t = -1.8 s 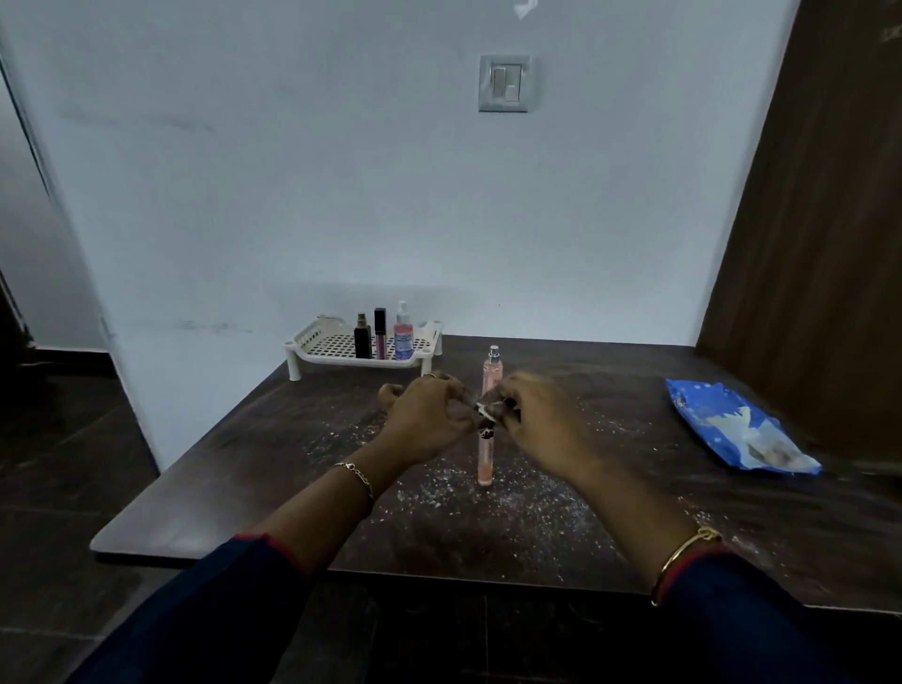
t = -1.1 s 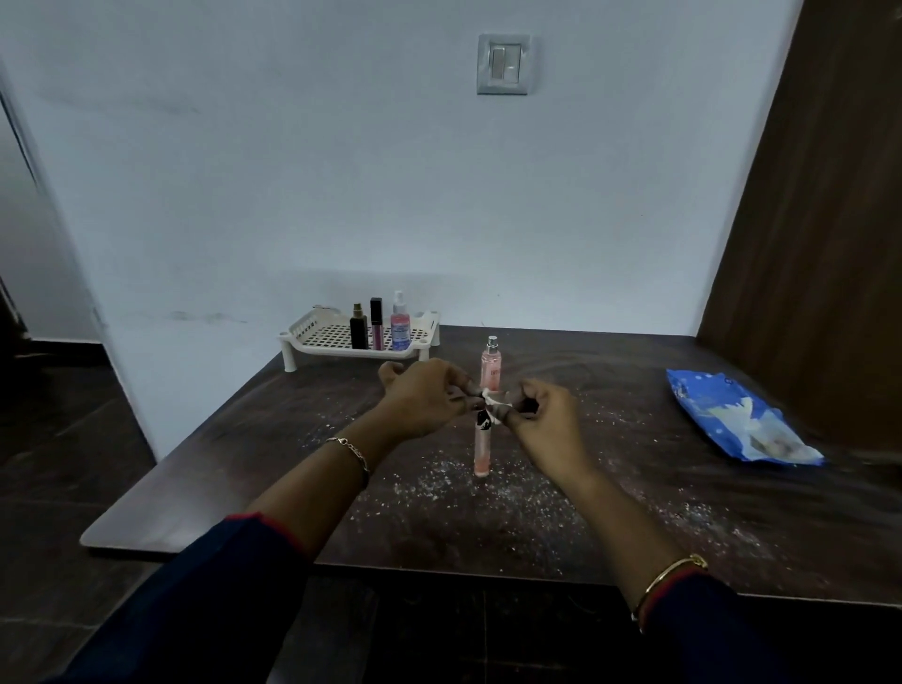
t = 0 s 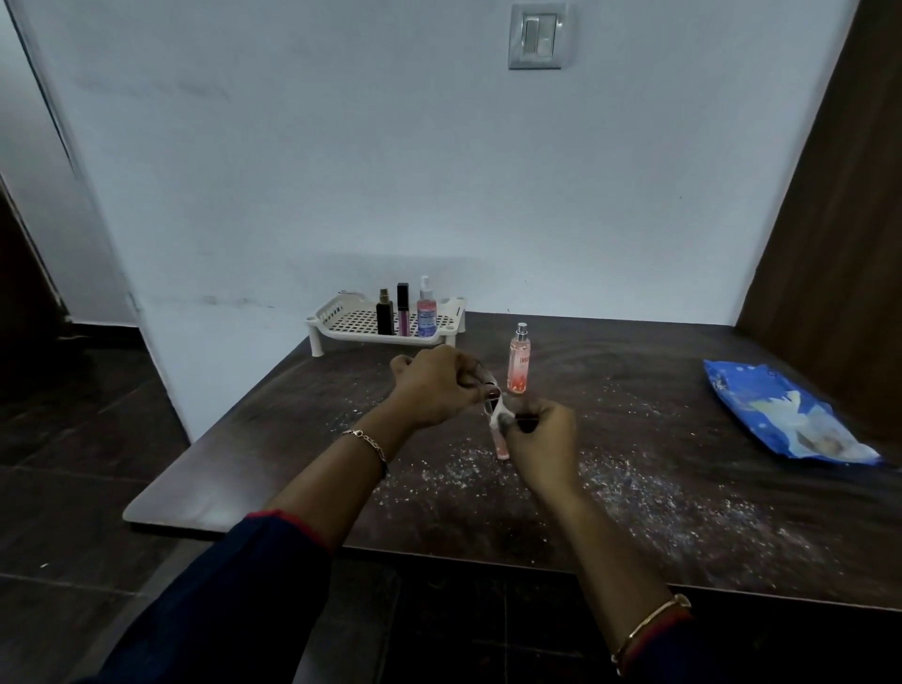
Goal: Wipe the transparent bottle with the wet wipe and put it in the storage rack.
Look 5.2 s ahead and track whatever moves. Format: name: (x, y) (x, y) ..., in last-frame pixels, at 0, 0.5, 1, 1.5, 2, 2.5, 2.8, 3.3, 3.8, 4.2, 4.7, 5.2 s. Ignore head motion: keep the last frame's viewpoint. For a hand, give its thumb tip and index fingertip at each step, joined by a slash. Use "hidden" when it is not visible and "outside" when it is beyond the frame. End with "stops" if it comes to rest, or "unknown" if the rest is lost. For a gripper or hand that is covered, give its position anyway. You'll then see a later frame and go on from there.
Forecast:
slim transparent bottle with black cap: (498, 426) (495, 423) (495, 422) (493, 425) (487, 429) (494, 431) (494, 432) (483, 436) (478, 441) (476, 443) (466, 443) (463, 444)
crumpled white wet wipe: (502, 415) (496, 403) (496, 399) (497, 408) (489, 422) (500, 412) (500, 422) (495, 461) (484, 433) (486, 444) (471, 448) (472, 416)
left hand: (498, 380)/(488, 377) (494, 377)/(483, 374) (488, 377)/(491, 369) (480, 383)/(492, 373) (465, 393)/(480, 379) (487, 398)/(503, 381) (486, 398)/(498, 381) (480, 408)/(472, 396) (468, 407)/(476, 390) (468, 407)/(478, 392) (446, 406)/(452, 394) (447, 407)/(455, 393)
right hand: (501, 416)/(497, 407) (493, 412)/(492, 389) (490, 400)/(493, 397) (491, 418)/(502, 388) (487, 433)/(501, 423) (493, 418)/(505, 404) (491, 433)/(506, 418) (488, 466)/(504, 455) (476, 445)/(493, 431) (478, 452)/(493, 439) (464, 456)/(483, 446) (464, 419)/(479, 411)

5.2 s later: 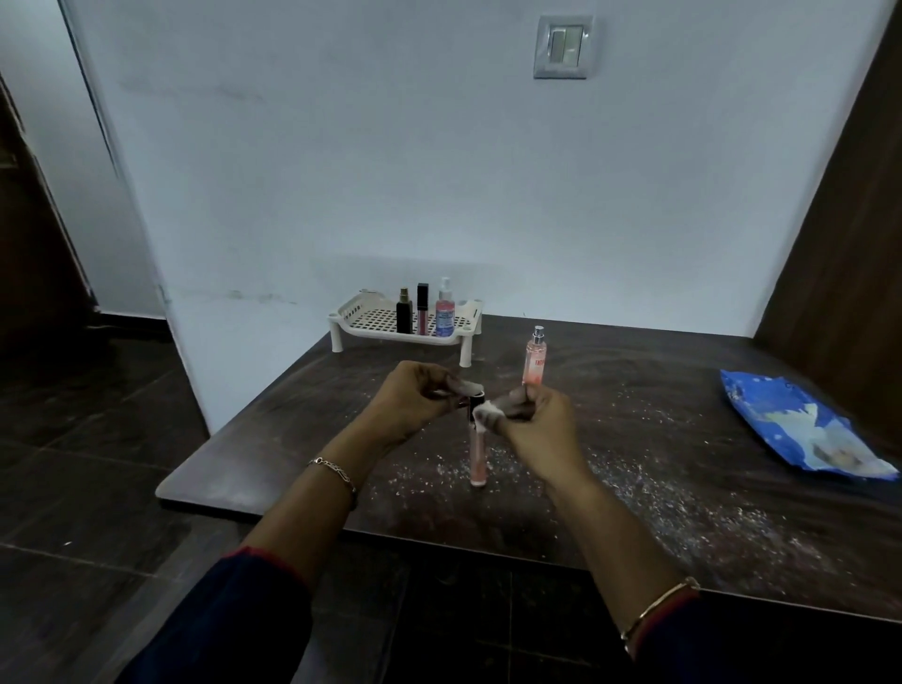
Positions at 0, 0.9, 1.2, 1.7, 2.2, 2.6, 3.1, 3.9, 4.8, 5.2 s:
slim transparent bottle with black cap: (478, 440) (469, 441) (470, 447) (459, 399) (477, 388) (477, 395) (476, 398) (418, 365) (375, 302) (377, 304)
crumpled white wet wipe: (488, 413) (477, 453) (477, 441) (499, 451) (502, 430) (503, 427) (512, 354) (442, 341) (426, 344) (424, 349)
left hand: (464, 404)/(472, 391) (464, 418)/(460, 400) (472, 408)/(463, 398) (422, 373)/(411, 367) (457, 370)/(439, 338) (495, 415)/(499, 391) (493, 417)/(479, 424) (433, 380)/(426, 386) (383, 309)/(373, 298) (384, 317)/(375, 300)
right hand: (480, 416)/(495, 409) (469, 460)/(491, 454) (467, 441)/(490, 443) (492, 454)/(509, 459) (505, 414)/(495, 416) (500, 418)/(493, 416) (512, 357)/(511, 333) (442, 340)/(436, 341) (423, 338)/(424, 338) (419, 343)/(419, 343)

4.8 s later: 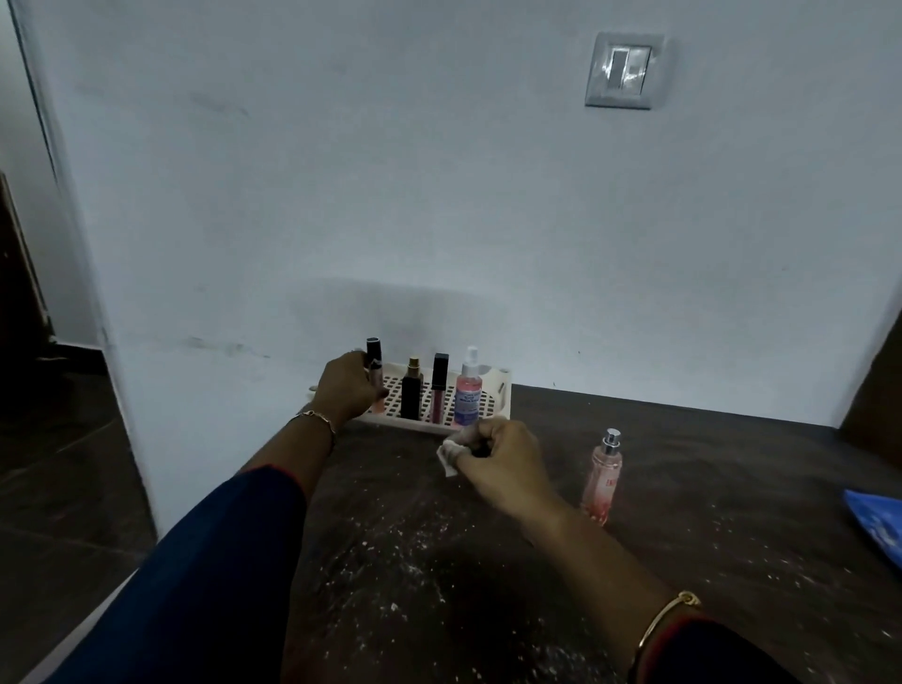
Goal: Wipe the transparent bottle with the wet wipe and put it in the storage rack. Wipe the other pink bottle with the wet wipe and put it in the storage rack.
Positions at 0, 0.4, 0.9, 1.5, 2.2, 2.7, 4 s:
pink spray bottle with silver top: (602, 479) (602, 479) (602, 479) (602, 479) (633, 489) (670, 671) (635, 633)
crumpled white wet wipe: (451, 454) (447, 461) (467, 469) (640, 534) (723, 542) (740, 632) (662, 626)
left hand: (385, 386)/(372, 369) (386, 397)/(374, 371) (376, 388)/(346, 341) (600, 424)/(599, 412) (641, 432)/(645, 426) (693, 606)/(691, 581) (654, 552)/(629, 551)
right hand: (446, 443)/(448, 444) (440, 450)/(441, 451) (460, 457)/(465, 455) (636, 531)/(649, 521) (720, 534)/(723, 528) (749, 654)/(748, 633) (665, 614)/(665, 634)

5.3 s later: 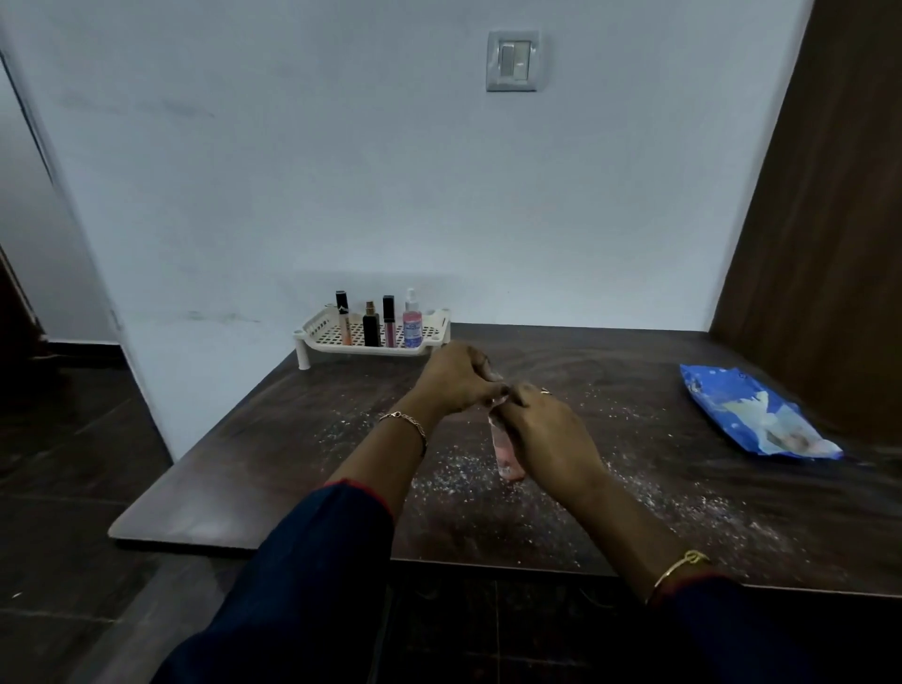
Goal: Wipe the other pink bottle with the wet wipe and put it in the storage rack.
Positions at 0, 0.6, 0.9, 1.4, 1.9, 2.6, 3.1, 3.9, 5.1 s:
pink spray bottle with silver top: (505, 440) (504, 441) (495, 432) (492, 439) (492, 441) (479, 436) (482, 436) (489, 439) (475, 441)
crumpled white wet wipe: (499, 406) (501, 412) (498, 470) (496, 432) (497, 428) (496, 473) (503, 477) (506, 472) (491, 464)
left hand: (502, 391)/(490, 389) (500, 391)/(494, 388) (490, 392)/(486, 389) (486, 395)/(478, 392) (485, 398)/(475, 393) (469, 399)/(462, 397) (472, 398)/(466, 396) (486, 399)/(480, 391) (475, 401)/(466, 392)
right hand: (503, 435)/(500, 428) (509, 435)/(499, 416) (504, 467)/(492, 451) (501, 434)/(498, 441) (497, 424)/(505, 431) (498, 475)/(502, 480) (500, 483)/(505, 484) (502, 479)/(514, 475) (491, 469)/(494, 467)

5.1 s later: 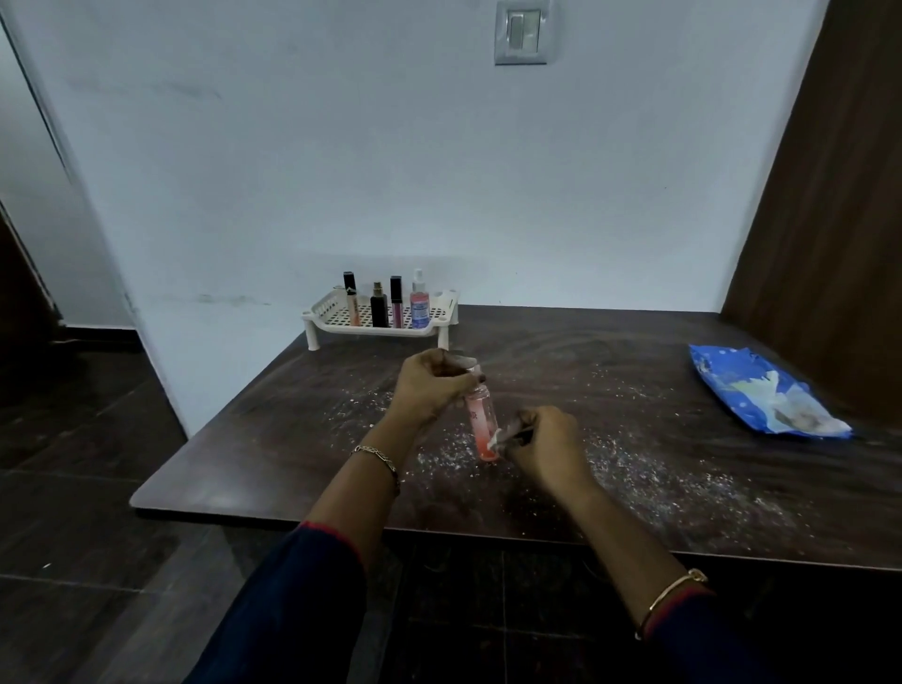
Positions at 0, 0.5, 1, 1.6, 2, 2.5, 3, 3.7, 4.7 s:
pink spray bottle with silver top: (482, 417) (479, 420) (478, 418) (475, 416) (475, 415) (471, 419) (464, 411) (467, 417) (446, 420)
crumpled white wet wipe: (498, 440) (484, 402) (484, 404) (498, 459) (477, 431) (477, 404) (461, 458) (468, 407) (456, 438)
left hand: (482, 379)/(473, 370) (476, 378)/(474, 366) (474, 379)/(472, 367) (473, 378)/(471, 366) (469, 376)/(469, 365) (466, 381)/(468, 366) (472, 378)/(465, 367) (476, 379)/(467, 366) (440, 379)/(431, 372)
right hand: (497, 445)/(501, 443) (482, 409)/(489, 400) (483, 408)/(487, 408) (499, 452)/(499, 451) (486, 426)/(475, 420) (491, 408)/(482, 404) (478, 468)/(471, 455) (474, 414)/(465, 405) (460, 437)/(453, 433)

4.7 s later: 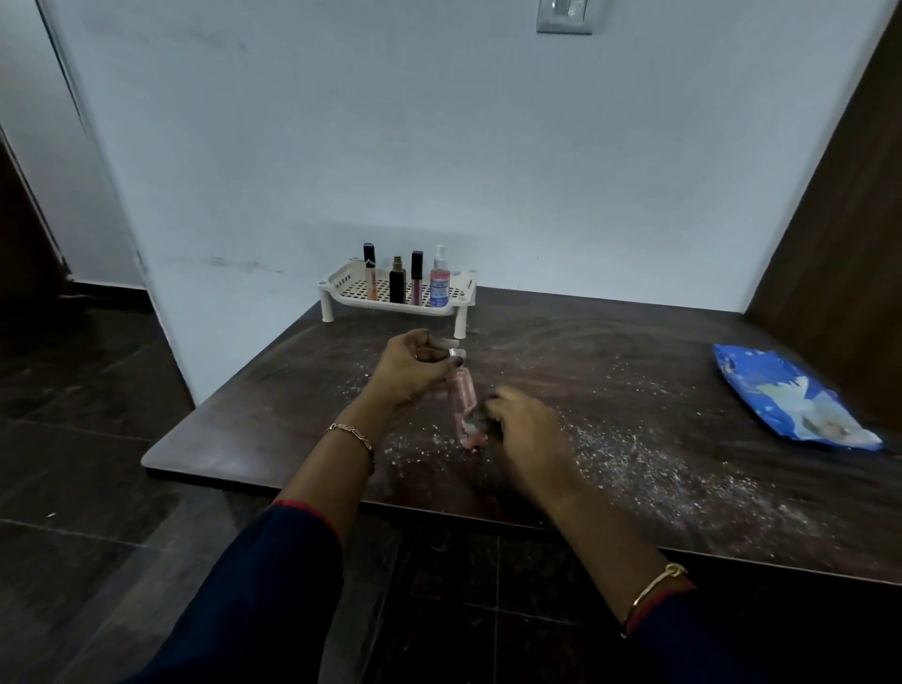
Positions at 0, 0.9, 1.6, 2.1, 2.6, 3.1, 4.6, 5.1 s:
pink spray bottle with silver top: (465, 403) (531, 421) (556, 414) (554, 389) (533, 380) (530, 391) (350, 259) (350, 268)
crumpled white wet wipe: (475, 422) (559, 427) (584, 428) (567, 438) (554, 435) hidden (416, 301) (413, 304)
left hand: (463, 360)/(452, 353) (509, 413)/(503, 393) (543, 407)/(529, 366) (567, 413)/(572, 369) (553, 404)/(539, 365) (530, 420)/(529, 409) (360, 270)/(346, 261) (358, 273)/(347, 271)
right hand: (479, 422)/(473, 417) (564, 420)/(546, 409) (578, 430)/(577, 424) (562, 422)/(554, 423) (554, 416)/(553, 422) (536, 458)/(523, 415) (415, 301)/(408, 292) (414, 302)/(408, 296)

